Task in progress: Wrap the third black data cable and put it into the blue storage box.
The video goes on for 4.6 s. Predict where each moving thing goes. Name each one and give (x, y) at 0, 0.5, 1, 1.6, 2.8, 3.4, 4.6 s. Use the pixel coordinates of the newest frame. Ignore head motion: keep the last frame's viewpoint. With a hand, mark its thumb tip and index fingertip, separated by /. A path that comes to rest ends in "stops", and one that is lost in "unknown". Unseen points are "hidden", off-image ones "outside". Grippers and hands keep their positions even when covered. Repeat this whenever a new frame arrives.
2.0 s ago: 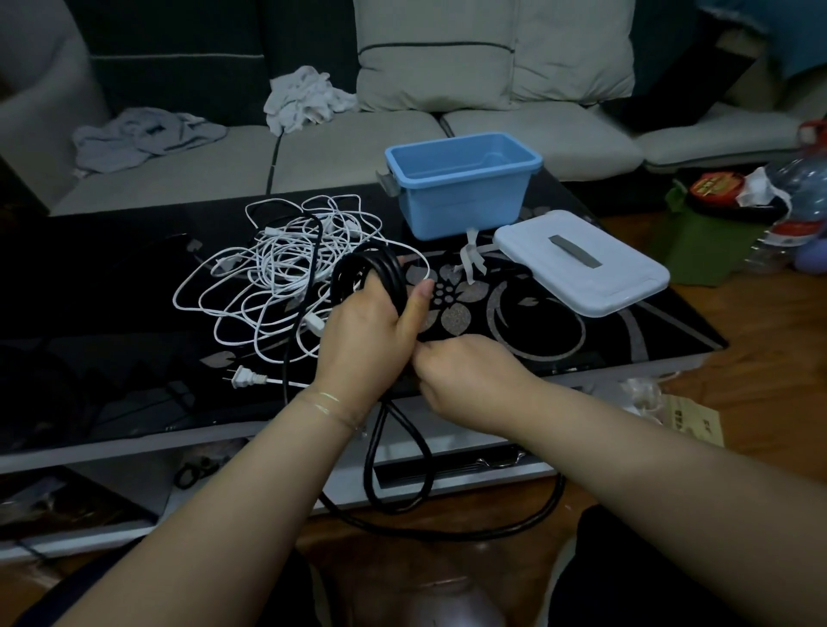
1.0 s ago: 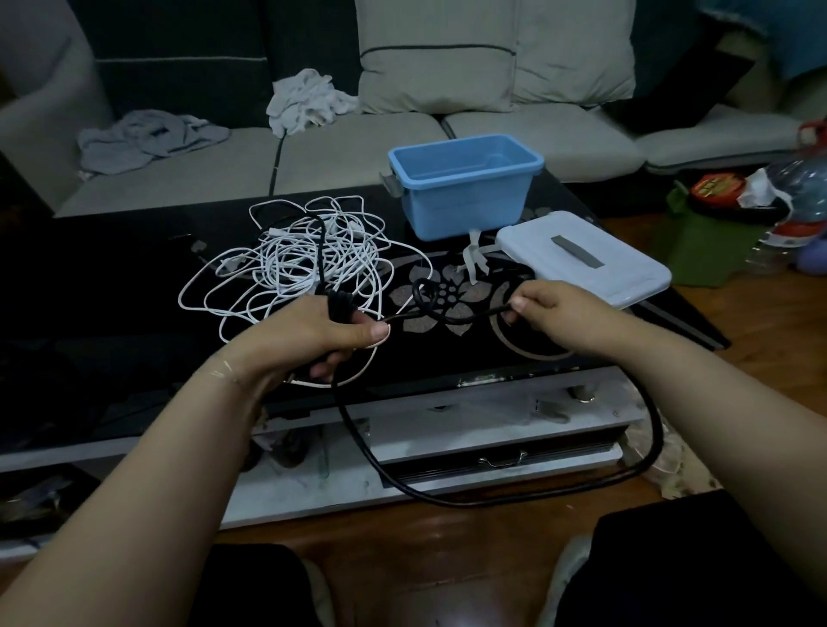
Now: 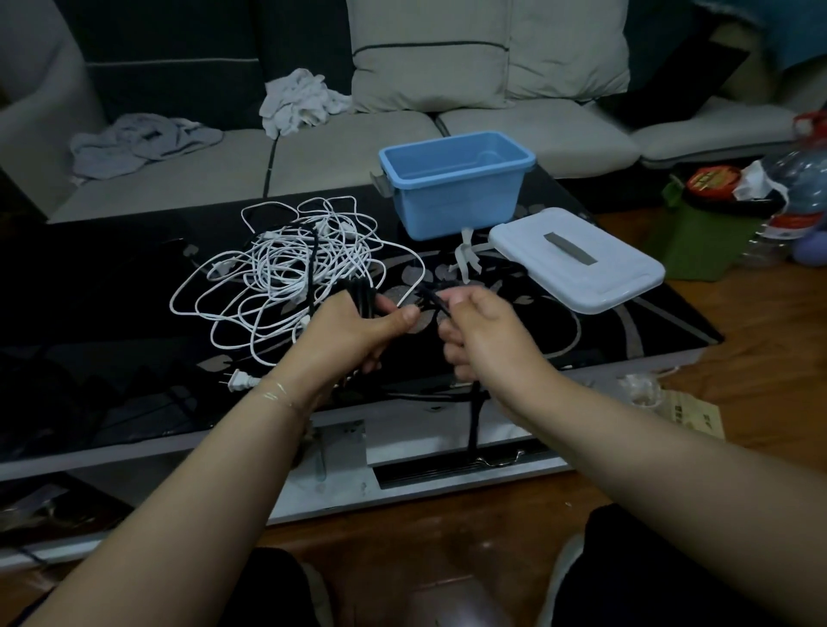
black data cable: (363, 303) (363, 308) (297, 270) (296, 312) (380, 298) (367, 291) (386, 368)
left hand: (420, 311)/(400, 319) (416, 308)/(395, 318) (347, 276)/(323, 288) (314, 314)/(314, 318) (414, 324)/(394, 288) (413, 321)/(386, 321) (408, 422)/(373, 414)
right hand: (448, 288)/(438, 297) (363, 430)/(368, 366) (450, 525)/(479, 521) (348, 478)/(342, 434) (471, 229)/(408, 253) (479, 253)/(453, 258) (453, 290)/(461, 303)

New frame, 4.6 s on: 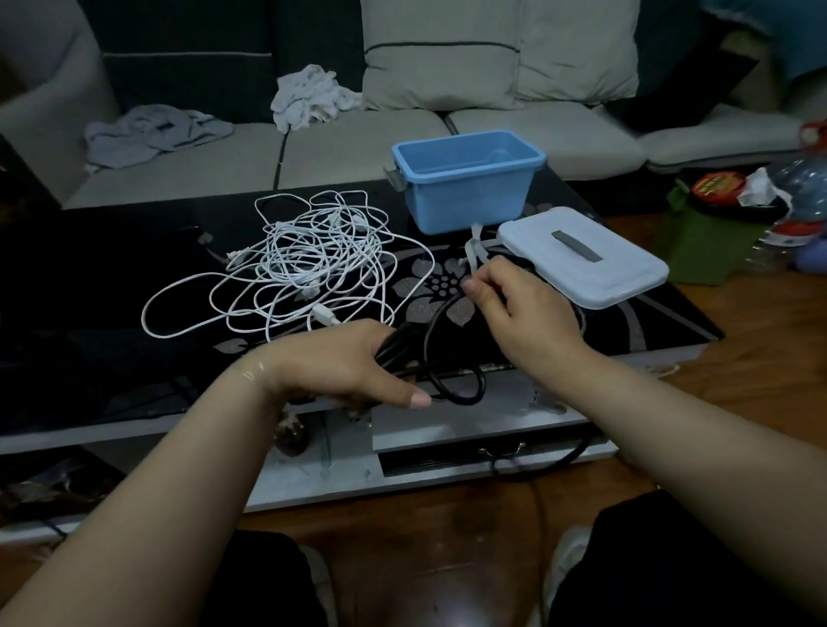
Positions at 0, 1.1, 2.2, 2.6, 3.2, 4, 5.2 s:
black data cable: (403, 349) (427, 330) (386, 317) (389, 307) (368, 291) (365, 262) (401, 336)
left hand: (425, 399)/(390, 391) (466, 380)/(441, 386) (392, 251)/(420, 281) (394, 240)/(412, 274) (348, 202)/(392, 214) (425, 293)/(379, 270) (409, 284)/(414, 362)
right hand: (468, 277)/(475, 291) (436, 279)/(442, 262) (433, 317)/(460, 256) (434, 299)/(432, 249) (384, 340)/(378, 326) (383, 356)/(382, 380) (420, 307)/(406, 273)

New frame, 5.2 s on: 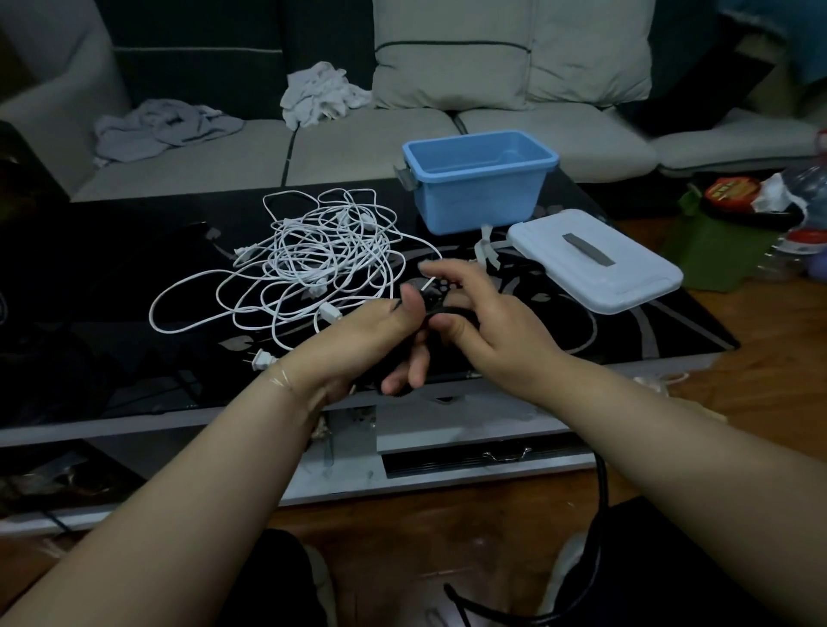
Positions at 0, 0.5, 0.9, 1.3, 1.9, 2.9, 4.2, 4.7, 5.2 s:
black data cable: (411, 339) (428, 350) (437, 343) (427, 342) (426, 331) (356, 282) (412, 357) (426, 349) (420, 360)
left hand: (423, 286)/(424, 366) (435, 296)/(431, 339) (409, 286)/(440, 332) (413, 302)/(439, 334) (432, 268)/(476, 310) (330, 222)/(378, 229) (439, 300)/(425, 376) (426, 301)/(443, 341) (446, 352)/(435, 354)
right hand: (431, 309)/(417, 274) (433, 292)/(421, 286) (451, 279)/(417, 263) (456, 277)/(424, 253) (453, 260)/(430, 271) (414, 361)/(401, 325) (424, 349)/(461, 321) (446, 291)/(427, 281) (448, 295)/(449, 299)

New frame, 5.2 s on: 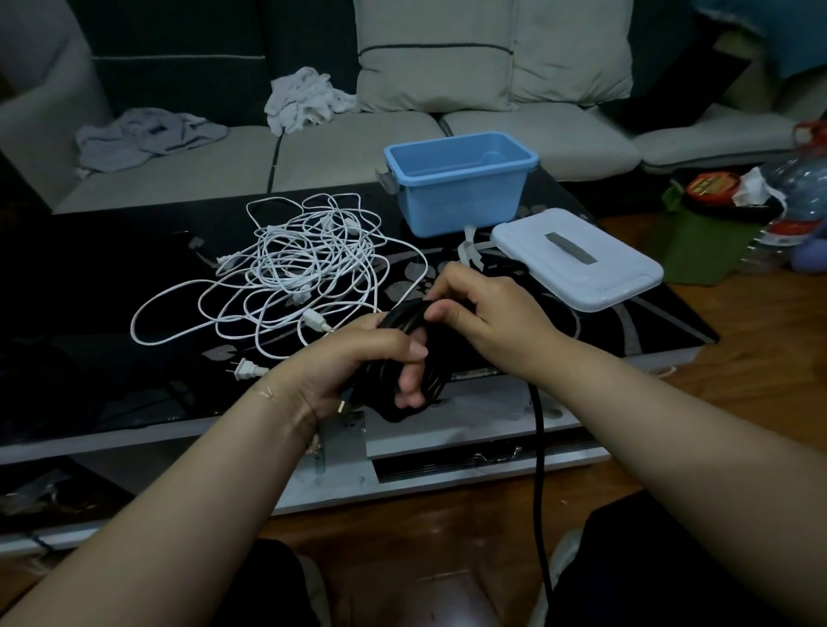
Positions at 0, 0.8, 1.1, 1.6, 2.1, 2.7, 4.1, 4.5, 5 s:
black data cable: (398, 365) (352, 283) (351, 294) (328, 276) (364, 262) (406, 360) (411, 305) (356, 289) (353, 257)
left hand: (422, 356)/(412, 358) (342, 242)/(358, 231) (342, 235)/(377, 228) (331, 223)/(345, 218) (428, 283)/(389, 271) (447, 321)/(424, 382) (405, 249)/(429, 263) (364, 246)/(384, 234) (401, 258)/(401, 273)
right hand: (423, 299)/(428, 302) (402, 342)/(390, 317) (392, 358)/(382, 330) (374, 391)/(352, 362) (394, 355)/(392, 349) (412, 361)/(438, 336) (437, 289)/(422, 315) (389, 347)/(387, 354) (380, 364)/(389, 370)

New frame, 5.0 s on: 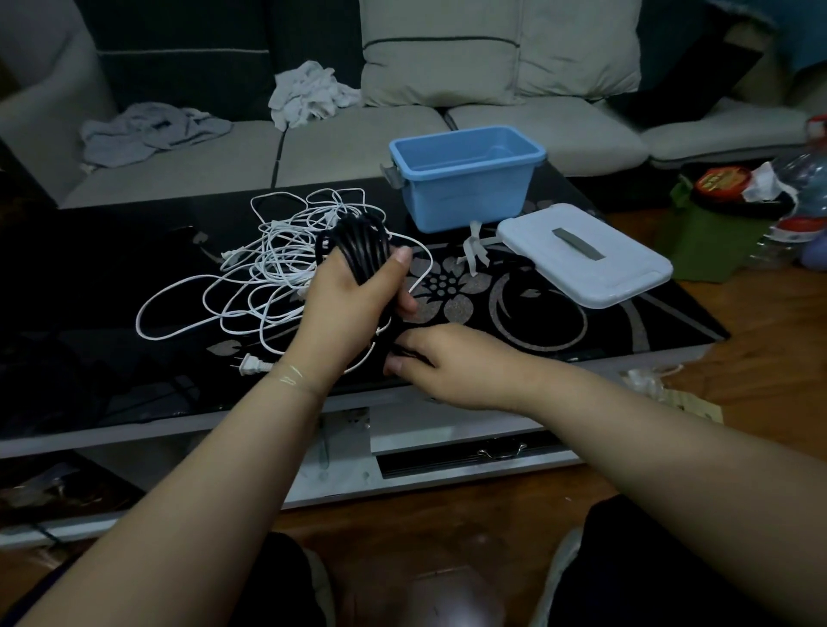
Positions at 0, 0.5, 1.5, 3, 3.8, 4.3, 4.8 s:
black data cable: (359, 252) (417, 354) (437, 357) (413, 301) (390, 283) (392, 288) (404, 289)
white cable tie strap: (479, 249) (479, 249) (479, 249) hidden hidden (469, 251) (464, 260)
left hand: (407, 253)/(407, 269) (436, 279)/(446, 375) (452, 298)/(438, 344) (416, 248)/(397, 288) (391, 231)/(371, 270) (391, 236)/(369, 274) (395, 241)/(379, 276)
right hand: (386, 360)/(395, 367) (400, 374)/(429, 315) (475, 283)/(437, 283) (471, 185)/(453, 225) (446, 232)/(466, 221) (475, 241)/(479, 234) (488, 253)/(484, 252)

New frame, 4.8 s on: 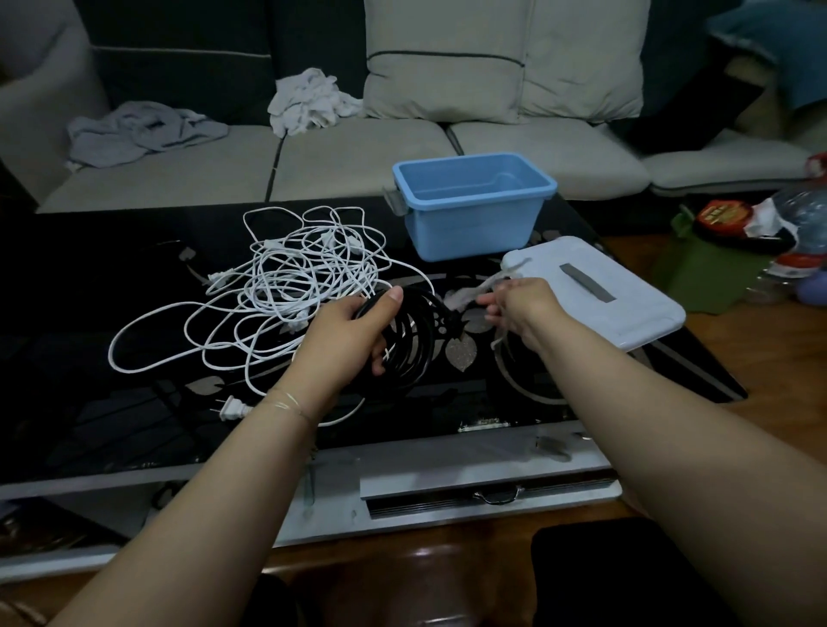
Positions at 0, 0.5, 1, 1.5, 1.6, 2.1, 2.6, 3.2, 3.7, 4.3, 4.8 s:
black data cable: (407, 339) (405, 343) (417, 354) (409, 359) (409, 363) (400, 357) (408, 343) (408, 356) (424, 365) (435, 368) (434, 370)
white cable tie strap: (488, 284) (471, 294) (417, 275) (396, 293) (393, 291) (392, 308) (399, 319) (403, 324) (426, 338) (429, 335) (428, 319)
white cable tie strap: (468, 295) (460, 298) hidden hidden hidden hidden (498, 291) stops
left hand: (400, 286)/(380, 323) (401, 292)/(381, 328) (413, 301)/(398, 341) (410, 293)/(401, 340) (403, 287)/(403, 343) (374, 295)/(387, 328) (383, 297)/(405, 341) (396, 294)/(402, 334) (452, 372)/(430, 357) (462, 375)/(430, 374) (460, 364)/(433, 350)
right hand: (495, 291)/(490, 290) (483, 276)/(491, 299) (406, 280)/(408, 303) (403, 300)/(406, 307) (401, 299)/(406, 308) (401, 308)/(413, 309) (403, 333)/(415, 352) (432, 318)/(432, 312) (419, 338)/(432, 356) (420, 344)/(431, 342) (420, 319)/(433, 325)

